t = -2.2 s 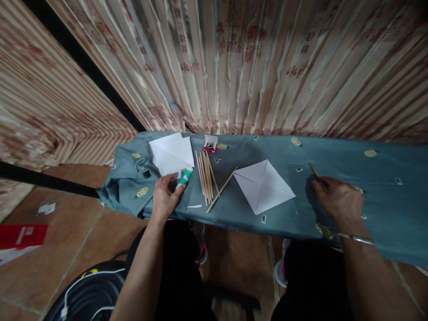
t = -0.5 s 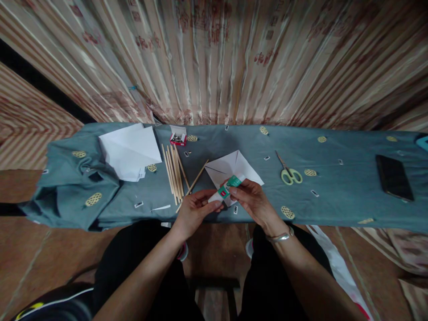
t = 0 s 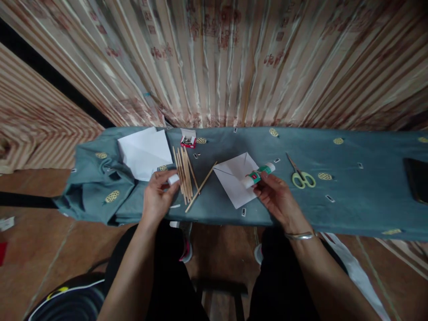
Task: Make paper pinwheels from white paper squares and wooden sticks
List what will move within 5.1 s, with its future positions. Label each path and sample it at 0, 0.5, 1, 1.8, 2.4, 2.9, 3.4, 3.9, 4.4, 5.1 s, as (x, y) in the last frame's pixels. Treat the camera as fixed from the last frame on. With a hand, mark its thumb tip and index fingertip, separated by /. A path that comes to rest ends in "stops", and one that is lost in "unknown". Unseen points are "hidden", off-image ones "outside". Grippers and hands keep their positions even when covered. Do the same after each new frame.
green and white glue stick: (259, 175) (258, 174) (280, 168) (256, 167) (253, 169) (251, 170) (250, 173) (251, 176) (253, 176) (254, 171)
left hand: (182, 181)/(179, 172) (174, 182)/(170, 171) (239, 193)/(247, 182) (244, 199)/(249, 185) stops
right hand: (260, 173)/(259, 176) (262, 170)/(259, 172) (280, 163)/(278, 166) (246, 170)/(248, 166) (243, 172)/(246, 168) (242, 173)/(244, 169) (241, 177)/(242, 172) (242, 180)/(244, 174) (244, 180)/(246, 175) (245, 175)/(247, 171)

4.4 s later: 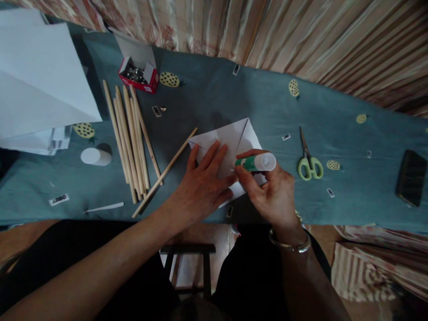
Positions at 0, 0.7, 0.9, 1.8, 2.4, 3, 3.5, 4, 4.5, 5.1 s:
green and white glue stick: (254, 164) (258, 156) (256, 153) (287, 160) (279, 172) (248, 176) (242, 176) (234, 179) (215, 183) (73, 157)
white glue stick cap: (96, 157) (96, 157) (96, 157) (96, 157) (118, 145) (204, 178) (200, 176) (202, 180) (181, 190) (33, 173)
left hand: (231, 193)/(238, 175) (230, 193)/(240, 176) (230, 193)/(239, 176) (188, 163)/(191, 134) (127, 156)/(126, 137) (214, 196)/(209, 167) (210, 195)/(205, 167) (206, 193)/(211, 173) (195, 200)/(196, 181) (60, 184)/(43, 149)
right hand: (238, 169)/(241, 159) (242, 161)/(245, 153) (239, 158)/(242, 150) (296, 154)/(281, 154) (289, 175)/(271, 164) (270, 180)/(252, 168) (253, 181)/(245, 169) (240, 189)/(235, 174) (243, 201)/(223, 179) (256, 197)/(246, 181)

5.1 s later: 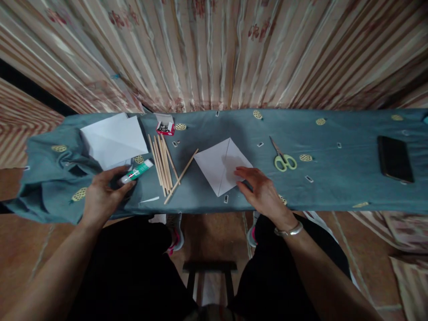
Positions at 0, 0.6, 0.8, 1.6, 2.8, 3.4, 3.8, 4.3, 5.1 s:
left hand: (134, 184)/(130, 167) (213, 190)/(219, 183) (213, 188)/(218, 181) (208, 185)/(215, 184) (216, 176)/(218, 175) (216, 170)/(217, 173) (216, 169)/(216, 172) stops
right hand: (239, 183)/(231, 174) (233, 193)/(229, 177) (231, 193)/(230, 177) (231, 191)/(230, 177) (226, 171)/(224, 173) (232, 174)/(224, 170) (234, 177)/(221, 168) (231, 175)/(220, 166) (230, 174)/(221, 166)

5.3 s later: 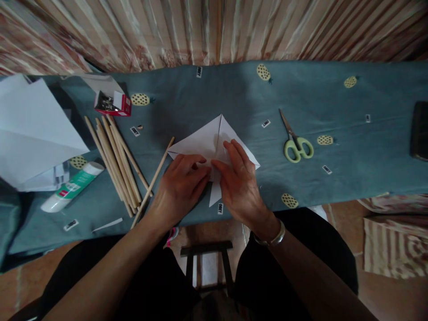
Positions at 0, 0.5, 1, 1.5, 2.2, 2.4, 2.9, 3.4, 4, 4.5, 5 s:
white paper square with diagonal cuts: (215, 159) (215, 158) (207, 158) (204, 158) (211, 162) stops
left hand: (206, 175)/(210, 172) (204, 179)/(209, 177) (213, 197)/(213, 185) (210, 192)/(213, 189) (214, 198)/(221, 188) (212, 196)/(217, 190) (211, 194)/(215, 187) (210, 194)/(214, 187) stops
right hand: (223, 173)/(208, 163) (241, 157)/(236, 133) (245, 172)/(232, 159) (240, 179)/(224, 167) (223, 178)/(220, 179) (221, 176)/(219, 179) (220, 175)/(218, 173) (219, 175)/(217, 176) (217, 176)/(213, 176) (217, 176)/(209, 172) (218, 179)/(203, 169)

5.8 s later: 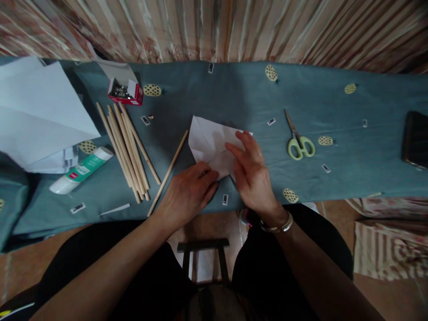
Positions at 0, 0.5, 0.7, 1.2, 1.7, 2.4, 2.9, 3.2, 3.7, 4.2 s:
white paper square with diagonal cuts: (217, 153) (219, 153) (224, 154) (223, 150) (228, 157) stops
left hand: (216, 183)/(217, 180) (214, 183)/(217, 178) (215, 184)/(218, 178) (200, 162)/(210, 162) (230, 190)/(228, 183) (220, 191)/(220, 190) (221, 195)/(221, 195) (223, 198)/(236, 188) (225, 201)/(234, 193) (225, 200)/(232, 193)
right hand: (238, 164)/(222, 146) (249, 143)/(245, 125) (250, 145)/(244, 125) (256, 148)/(253, 140) (257, 162)/(257, 154) (260, 180)/(246, 176) (245, 178)/(243, 177) (239, 175)/(237, 176) (236, 169)/(233, 169) (234, 168)/(230, 169)

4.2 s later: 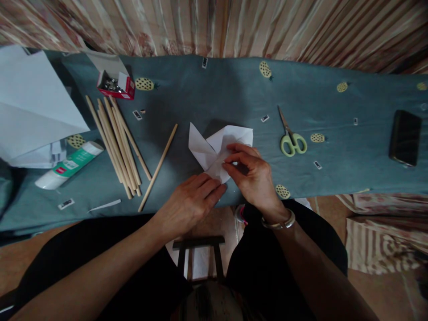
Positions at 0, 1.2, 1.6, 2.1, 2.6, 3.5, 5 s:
left hand: (218, 196)/(224, 189) (218, 195)/(224, 188) (218, 197)/(224, 189) (218, 196)/(225, 188) (219, 196)/(225, 188) (218, 195)/(223, 189) (211, 177)/(220, 170)
right hand: (227, 164)/(223, 165) (226, 163)/(222, 162) (226, 163)/(221, 163) (226, 163)/(219, 162) (227, 169)/(214, 160) (225, 168)/(212, 160) (247, 133)/(251, 104)

